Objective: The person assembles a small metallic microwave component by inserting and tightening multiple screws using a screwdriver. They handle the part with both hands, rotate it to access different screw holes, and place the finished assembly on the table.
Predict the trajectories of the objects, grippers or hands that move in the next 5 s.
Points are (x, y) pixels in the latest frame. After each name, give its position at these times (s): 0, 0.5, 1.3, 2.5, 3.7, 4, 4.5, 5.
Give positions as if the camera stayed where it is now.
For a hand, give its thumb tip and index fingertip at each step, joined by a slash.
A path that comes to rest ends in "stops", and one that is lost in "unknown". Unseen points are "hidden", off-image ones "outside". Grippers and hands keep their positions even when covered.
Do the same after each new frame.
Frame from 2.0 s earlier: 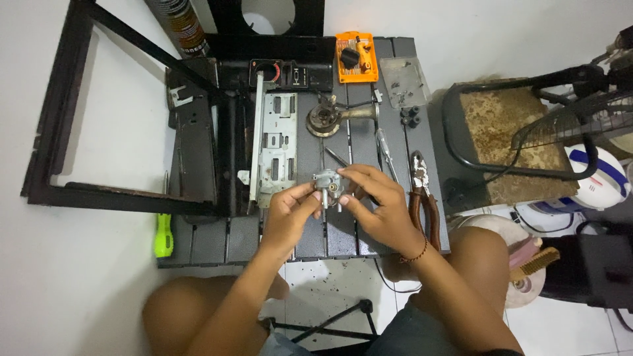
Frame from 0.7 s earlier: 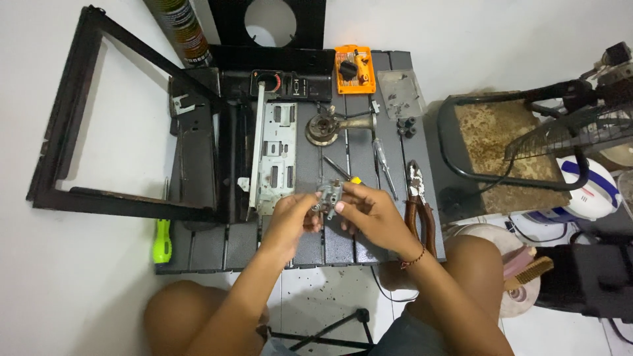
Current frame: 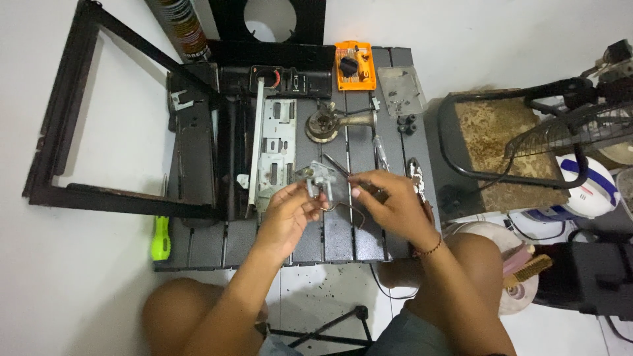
small silver metal valve body: (320, 181) (330, 191) (304, 185) (318, 196) (322, 198) (320, 197) (320, 195) (311, 193)
thin bent copper tube: (352, 209) (347, 208) (340, 208) (346, 190) (346, 192) (344, 192) (342, 189) (348, 183)
left hand: (314, 189)/(320, 188) (329, 208)/(321, 189) (314, 201)/(309, 176) (331, 216)/(329, 192) (337, 205)/(332, 192) (331, 200)/(327, 196) (328, 200)/(327, 195) (319, 200)/(322, 185)
right hand: (353, 189)/(347, 176) (339, 206)/(336, 175) (347, 210)/(348, 210) (354, 188)/(345, 187) (349, 192)/(340, 187) (347, 194)/(338, 189) (342, 190)/(332, 183) (355, 181)/(344, 178)

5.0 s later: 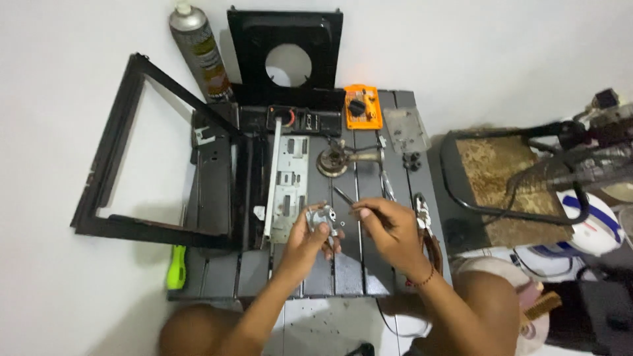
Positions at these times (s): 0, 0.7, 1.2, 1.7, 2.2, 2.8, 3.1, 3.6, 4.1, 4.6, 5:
small silver metal valve body: (320, 219) (319, 223) (322, 225) (322, 222) (322, 225) (323, 226) (318, 223) (319, 230) (318, 230) (310, 226) (310, 229)
thin bent copper tube: (356, 210) (353, 206) (342, 221) (340, 216) (340, 220) (339, 221) (338, 225) (339, 238) (340, 240) (343, 241) (357, 225)
left hand: (328, 225)/(330, 212) (315, 229)/(324, 217) (320, 232)/(327, 213) (324, 231)/(327, 215) (316, 225)/(325, 211) (315, 220)/(327, 209) (315, 225)/(323, 207) (318, 230)/(326, 217) (318, 225)/(324, 225) (310, 219)/(319, 216) (306, 224)/(320, 211)
right hand: (362, 208)/(351, 205) (358, 208)/(353, 205) (345, 222)/(339, 219) (345, 220)/(342, 218) (343, 225)/(339, 221) (342, 227)/(338, 223) (336, 227)/(333, 223) (335, 244)/(339, 245) (325, 251)/(338, 255) (333, 240)/(351, 252) (365, 227)/(361, 239)

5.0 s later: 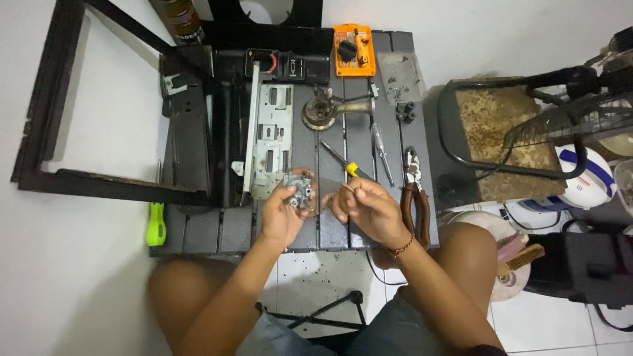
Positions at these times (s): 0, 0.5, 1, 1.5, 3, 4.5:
small silver metal valve body: (299, 192) (298, 206) (302, 210) (302, 210) (305, 209) (313, 196)
thin bent copper tube: (348, 188) (330, 202) (324, 205) (325, 205) (326, 202) (329, 200)
left hand: (294, 187)/(309, 173) (308, 198)/(313, 193) (322, 206)/(322, 199) (324, 207)/(323, 201) (323, 199)/(325, 194) (305, 184)/(320, 177)
right hand: (356, 190)/(351, 202) (345, 205)/(337, 210) (331, 208)/(328, 209) (332, 208)/(330, 210) (335, 206)/(328, 206) (332, 201)/(335, 214)

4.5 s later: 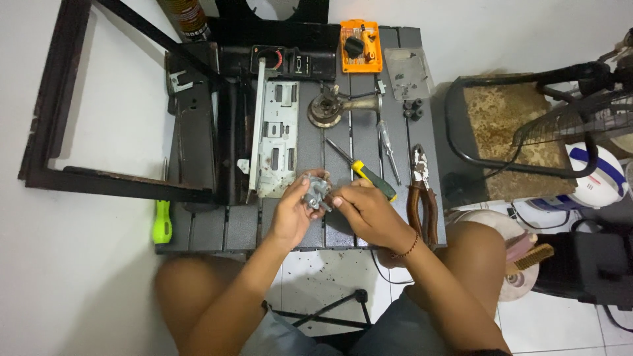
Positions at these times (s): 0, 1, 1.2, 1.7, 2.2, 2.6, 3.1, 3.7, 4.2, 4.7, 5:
small silver metal valve body: (316, 193) (320, 197) (318, 197) (318, 199) (318, 200) (310, 193) (328, 183) (332, 195) (335, 183) (326, 186) (327, 184)
thin bent copper tube: (332, 197) (336, 198) (335, 204) (338, 208) (338, 211) (353, 205) (360, 180) (363, 180) (371, 182) (351, 195) (355, 194)
left hand: (308, 181)/(324, 173) (316, 181)/(329, 178) (316, 179)/(328, 176) (317, 178)/(329, 179) (319, 181)/(330, 182) (303, 175)/(317, 176) (322, 190)/(325, 166) (343, 213)/(336, 180) (338, 214)/(325, 178) (323, 190)/(333, 188) (327, 192)/(335, 189)
right hand: (336, 198)/(338, 211) (336, 200)/(339, 215) (327, 212)/(335, 219) (319, 219)/(344, 225) (318, 220)/(348, 228) (333, 205)/(359, 216) (345, 181)/(345, 190) (347, 184)/(340, 180) (351, 184)/(349, 180) (342, 195)/(337, 199) (341, 195)/(339, 197)

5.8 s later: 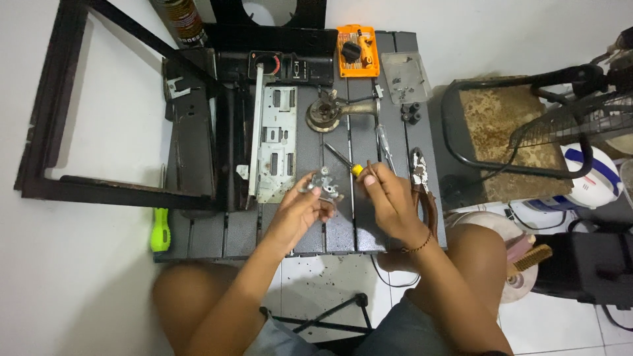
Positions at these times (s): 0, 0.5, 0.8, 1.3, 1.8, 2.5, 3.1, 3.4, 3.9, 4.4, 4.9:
thin bent copper tube: (371, 169) (352, 184) (348, 188) (348, 184) (345, 186) (342, 188) (338, 189) (335, 193) (333, 191) (336, 190) (339, 189)
left hand: (319, 192)/(326, 178) (322, 188)/(330, 180) (319, 185)/(333, 193) (317, 186)/(333, 194) (320, 187)/(334, 189) (318, 188)/(333, 188) (319, 188)/(326, 182) (316, 188)/(322, 180) (318, 191)/(320, 179) (317, 187)/(320, 178) (315, 189)/(324, 188)
right hand: (370, 177)/(357, 182) (360, 184)/(355, 198) (356, 186)/(351, 204) (352, 183)/(343, 182) (346, 184)/(338, 183) (340, 188)/(333, 188) (340, 188)/(334, 187) (338, 191)/(330, 185) (334, 192)/(326, 186) (333, 198)/(324, 190) (339, 198)/(337, 187)

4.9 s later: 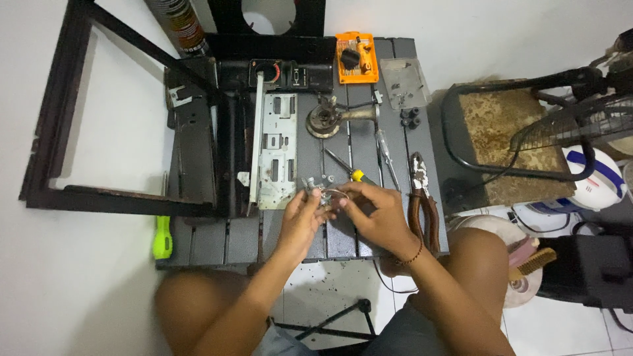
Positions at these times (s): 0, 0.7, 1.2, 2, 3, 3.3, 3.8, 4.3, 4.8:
small silver metal valve body: (318, 192) (325, 199) (310, 185) (325, 208) (325, 210) (326, 206) (329, 204) (324, 203) (323, 200)
thin bent copper tube: (338, 192) (343, 187) (331, 207) (344, 188) (344, 198) (345, 191) (346, 190) (342, 185) (337, 176)
yellow and dark green screwdriver: (357, 176) (357, 176) (357, 176) (357, 176) (357, 176) (357, 176) (357, 176) (359, 178) (378, 171)
left hand: (314, 192)/(324, 191) (315, 190)/(337, 202) (314, 193)/(309, 176) (316, 191)/(336, 206) (320, 191)/(335, 210) (320, 189)/(337, 205) (322, 186)/(339, 203) (314, 187)/(338, 198) (309, 189)/(335, 204)
right hand: (339, 201)/(336, 190) (345, 196)/(345, 188) (320, 227)/(327, 220) (352, 195)/(349, 191) (346, 214)/(347, 208) (346, 203)/(351, 197) (348, 200)/(348, 193) (366, 191)/(370, 181) (357, 193)/(356, 175)

